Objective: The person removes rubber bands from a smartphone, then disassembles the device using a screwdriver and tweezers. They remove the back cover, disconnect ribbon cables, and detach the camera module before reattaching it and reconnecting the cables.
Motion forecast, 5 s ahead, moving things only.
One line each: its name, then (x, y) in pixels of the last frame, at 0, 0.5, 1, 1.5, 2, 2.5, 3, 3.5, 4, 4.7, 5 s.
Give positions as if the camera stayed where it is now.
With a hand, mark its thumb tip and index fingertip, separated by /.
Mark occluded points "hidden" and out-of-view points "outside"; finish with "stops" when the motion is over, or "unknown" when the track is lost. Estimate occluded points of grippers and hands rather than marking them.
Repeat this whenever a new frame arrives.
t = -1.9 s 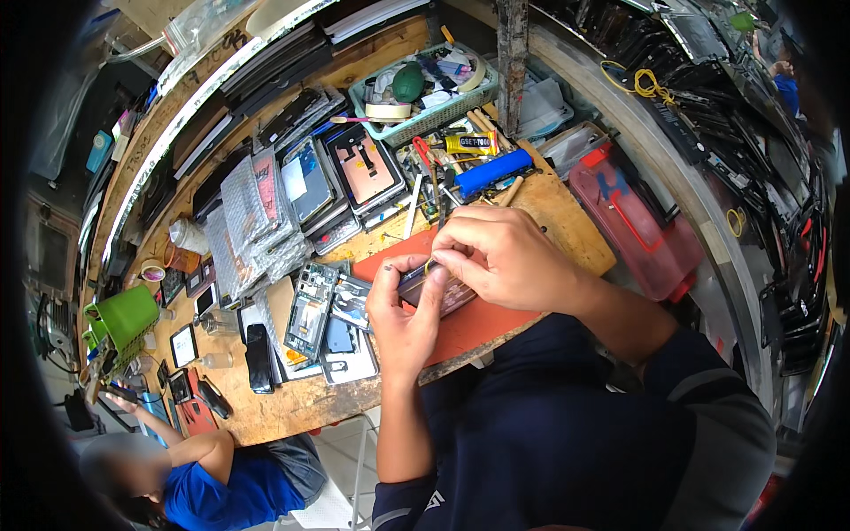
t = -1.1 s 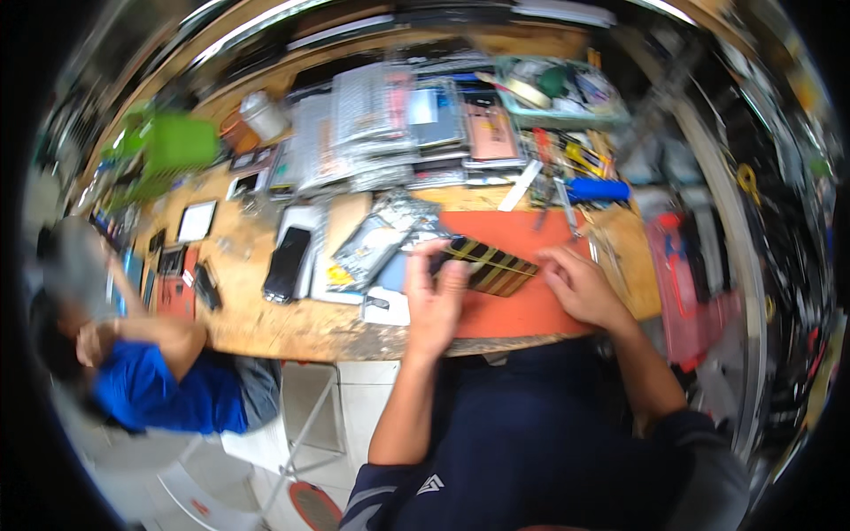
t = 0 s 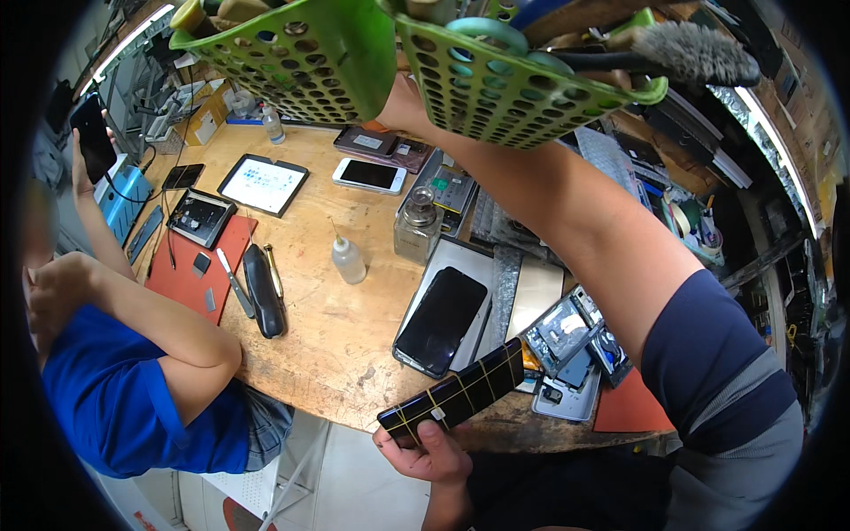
dark smartphone wrapped in yellow rubber bands: (454, 394) (427, 378) (401, 358) (435, 377) (448, 388) (410, 381) (645, 399) (670, 366) (668, 369) (657, 361) (666, 358)
orange mesh cup: (442, 127) (513, 159) (679, 268) (587, 175) (382, 112) (396, 104) stops
bunch of yellow rubber bands: hidden (491, 193) hidden hidden hidden (675, 306) stops
left hand: (423, 422)/(392, 410) (384, 404)/(363, 385) (361, 379)/(355, 372) (392, 399)/(376, 386) (413, 410)/(385, 397) (368, 401)/(344, 384) (641, 399)/(644, 386) (673, 358)/(667, 343) (674, 355)/(668, 347) (660, 336)/(650, 331) (673, 323)/(664, 319)
right hand: (380, 115)/(373, 109) (543, 151)/(543, 137) (694, 279)/(690, 285) (624, 207)/(623, 206) (376, 101)/(367, 86) (637, 224)/(639, 207) (644, 314)/(642, 309) (692, 315)/(688, 315) (691, 323)/(683, 333) (647, 335)/(648, 335) (648, 344)/(651, 338)

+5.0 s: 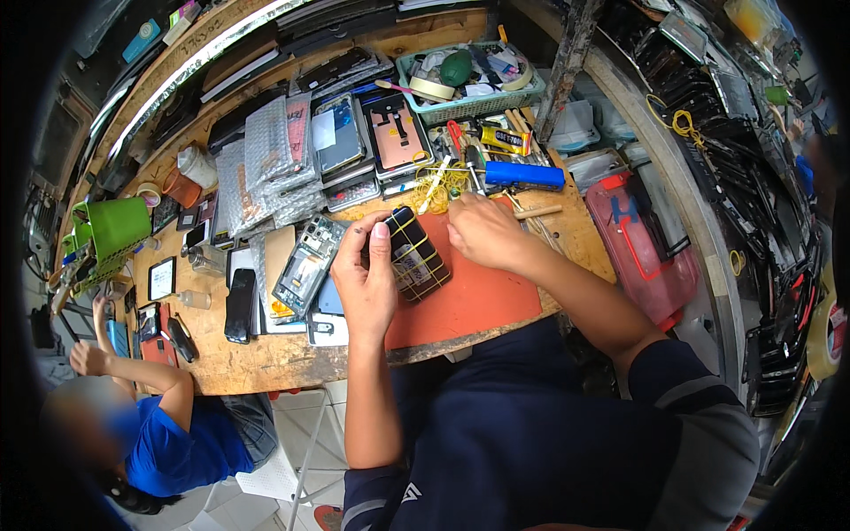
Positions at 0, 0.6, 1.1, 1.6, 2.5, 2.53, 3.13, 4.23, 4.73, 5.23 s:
dark smartphone wrapped in yellow rubber bands: (413, 255) (417, 264) (416, 262) (422, 264) (381, 283) (383, 282) (432, 221) (402, 250) (400, 257) (407, 249)
left hand: (376, 223)/(388, 216) (406, 234)/(390, 229) (422, 237)/(394, 229) (422, 235)/(404, 235) (345, 289)/(333, 279) (353, 286)/(336, 269) (420, 202)/(407, 189) (372, 220)/(379, 211) (385, 221)/(373, 214) (408, 232)/(391, 222)
right hand: (456, 230)/(461, 221) (420, 235)/(424, 226) (414, 234)/(421, 237) (432, 237)/(440, 230) (445, 224)/(448, 219) (444, 216)/(449, 213) (441, 191)/(447, 189) (427, 161)/(429, 161) (389, 204)/(392, 202) (412, 210)/(414, 212)

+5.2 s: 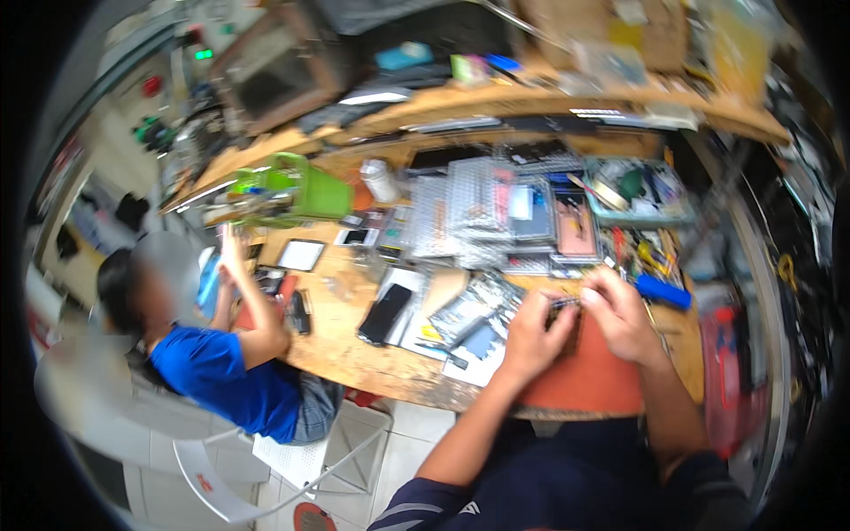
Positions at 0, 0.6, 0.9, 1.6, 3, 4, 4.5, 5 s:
dark smartphone wrapped in yellow rubber bands: (564, 323) (515, 334) (521, 328) (518, 336) (516, 334) (521, 344) (529, 342) (565, 345)
left hand: (571, 309)/(560, 297) (480, 317)/(479, 314) (465, 306)/(477, 297) (467, 293)/(503, 267) (496, 338)/(506, 316) (522, 363)/(515, 345) (536, 368)/(525, 330) (553, 352)/(551, 323)
right hand: (585, 293)/(585, 295) (576, 328)/(575, 328) (567, 359)/(548, 349) (555, 382)/(560, 330) (554, 389)/(554, 366) (543, 372)/(556, 373) (550, 361)/(566, 358) (589, 312)/(575, 324)

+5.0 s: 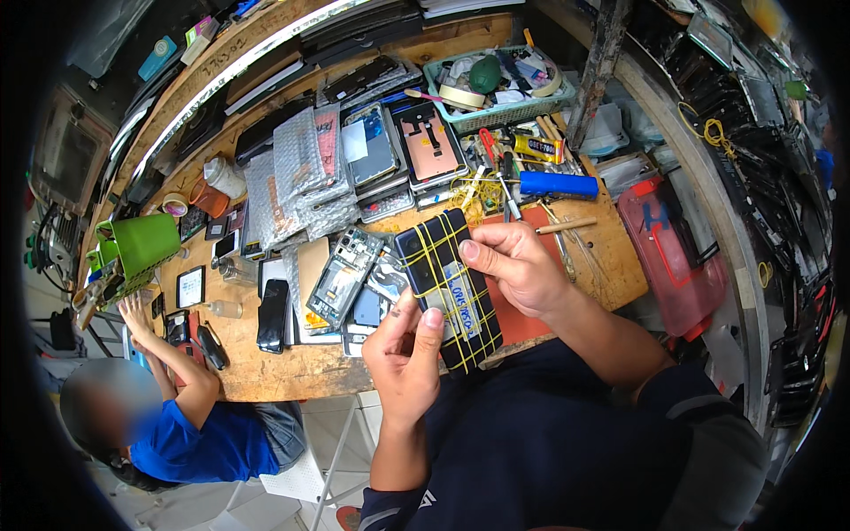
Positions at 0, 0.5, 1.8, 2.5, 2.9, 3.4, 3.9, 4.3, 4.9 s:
dark smartphone wrapped in yellow rubber bands: (449, 291) (463, 292) (180, 288) stops
opened phone with silver mainboard and cameras: (344, 276) (344, 276) (344, 276) (344, 276) (342, 272) (288, 331) (302, 327) (322, 335) (402, 320)
dark blue phone frame with ribbon cables: (388, 272) (388, 272) (388, 272) (388, 272) (388, 272) (388, 272) (377, 265) (469, 288) (491, 265)
left hand: (434, 309)/(422, 272) (452, 305)/(441, 275) (180, 286)/(181, 291) (188, 357)/(196, 351) (346, 310)/(310, 262) (322, 352)/(261, 352) (330, 343)/(270, 345) (352, 356)/(282, 359) (444, 344)/(350, 345)
right hand: (462, 245)/(451, 263) (467, 243)/(453, 255) (532, 311)/(524, 294) (517, 316)/(505, 297) (504, 330)/(495, 298) (469, 326)/(457, 294) (399, 298)/(401, 243) (493, 315)/(492, 268) (433, 327)/(421, 302)

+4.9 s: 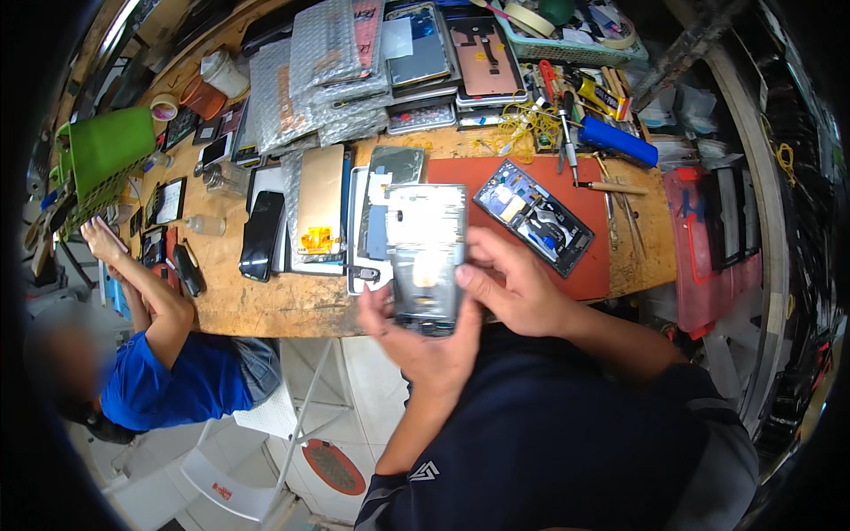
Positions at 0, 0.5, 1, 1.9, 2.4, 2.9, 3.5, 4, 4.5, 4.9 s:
opened phone with silver mainboard and cameras: (426, 259) (493, 276) (483, 270) (481, 268) (481, 268) (481, 268) (492, 278) (517, 270) (509, 275) (509, 275)
metal tweezers: (632, 224) (632, 224) (632, 224) (632, 224) (632, 224) (632, 224) (632, 224) (630, 226) (596, 243) (509, 237)
left hand: (469, 294)/(359, 283) (415, 294)/(402, 286) (435, 274)/(430, 268) (461, 339)/(455, 337) (445, 317)/(438, 313) (451, 313)/(451, 291) (467, 314)/(452, 233) (495, 306)/(468, 226) (455, 319)/(426, 272) (470, 318)/(443, 276)
right hand: (464, 274)/(453, 241) (510, 263)/(496, 232) (502, 302)/(502, 250) (499, 276)/(493, 249) (462, 282)/(461, 257) (466, 270)/(461, 252) (637, 198)/(640, 191) (638, 240)/(643, 233) (579, 268)/(578, 250) (478, 249)/(483, 251)

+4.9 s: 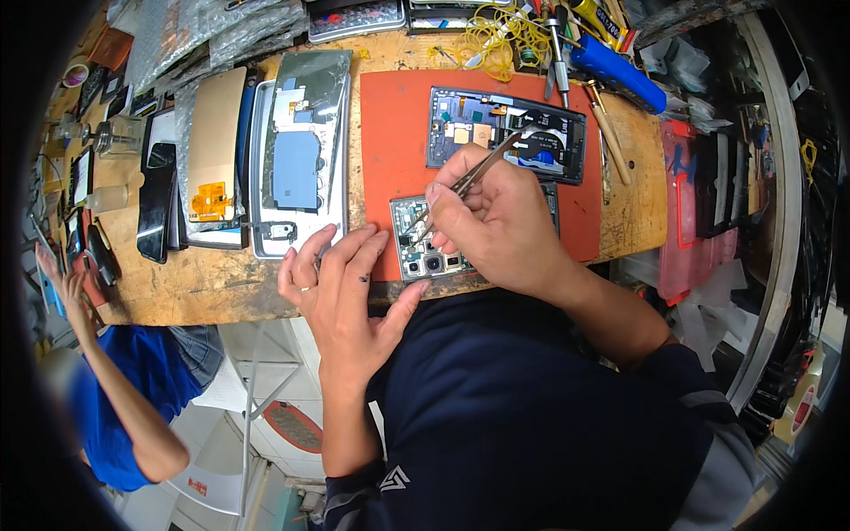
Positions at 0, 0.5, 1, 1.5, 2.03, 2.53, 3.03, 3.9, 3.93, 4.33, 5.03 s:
metal tweezers: (470, 179) (484, 225) (468, 179) (455, 162) (516, 203) (452, 221) (458, 244) (468, 267) (468, 268) (468, 263) (484, 253)
left hand: (419, 285)/(381, 234) (424, 290)/(387, 242) (421, 288)/(385, 241) (421, 284)/(386, 243) (405, 245)/(390, 245) (396, 257)/(390, 256) (403, 260)/(396, 258) (405, 266)/(400, 266) (406, 267)/(399, 266) (409, 262)/(401, 261) (406, 257)/(398, 256)
right hand: (429, 197)/(435, 199) (430, 225)/(431, 222) (429, 196)/(431, 213) (420, 177)/(424, 196) (463, 212)/(461, 190) (426, 234)/(422, 218) (427, 248)/(424, 231) (430, 259)/(432, 241) (430, 259)/(431, 241) (431, 255)/(424, 233) (445, 251)/(431, 229)

